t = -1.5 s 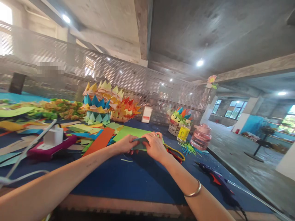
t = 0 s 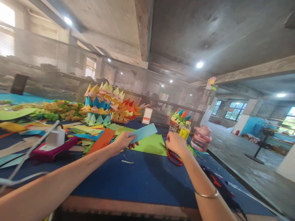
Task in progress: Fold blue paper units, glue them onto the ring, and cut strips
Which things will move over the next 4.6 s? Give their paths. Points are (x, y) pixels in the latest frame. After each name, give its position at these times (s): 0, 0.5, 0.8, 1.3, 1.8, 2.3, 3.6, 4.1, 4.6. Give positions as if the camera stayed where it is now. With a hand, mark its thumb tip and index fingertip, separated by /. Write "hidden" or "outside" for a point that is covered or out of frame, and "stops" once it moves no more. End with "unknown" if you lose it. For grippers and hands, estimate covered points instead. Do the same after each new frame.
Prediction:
light blue paper strip: (143, 133) (140, 129) (139, 126) (140, 127) (143, 130) (144, 130) hidden hidden (140, 148)
red and yellow scissors: (171, 155) (166, 144) (153, 147) (150, 150) (151, 150) (151, 151) (153, 154) (153, 155) hidden
left hand: (140, 136)/(137, 139) (138, 132)/(135, 137) (135, 130)/(134, 134) (138, 131)/(135, 135) (142, 134)/(138, 138) (142, 134)/(138, 139) unknown
right hand: (164, 140)/(166, 137) (163, 145)/(164, 142) (146, 147)/(147, 145) (143, 147)/(146, 149) (144, 144)/(147, 149) (143, 145)/(148, 151) (144, 142)/(146, 154) (145, 141)/(146, 155) unknown

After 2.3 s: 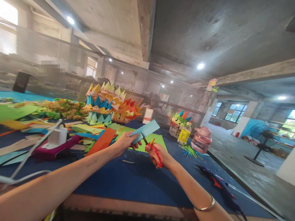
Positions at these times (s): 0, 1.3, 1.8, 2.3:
light blue paper strip: (145, 131) hidden hidden (141, 148)

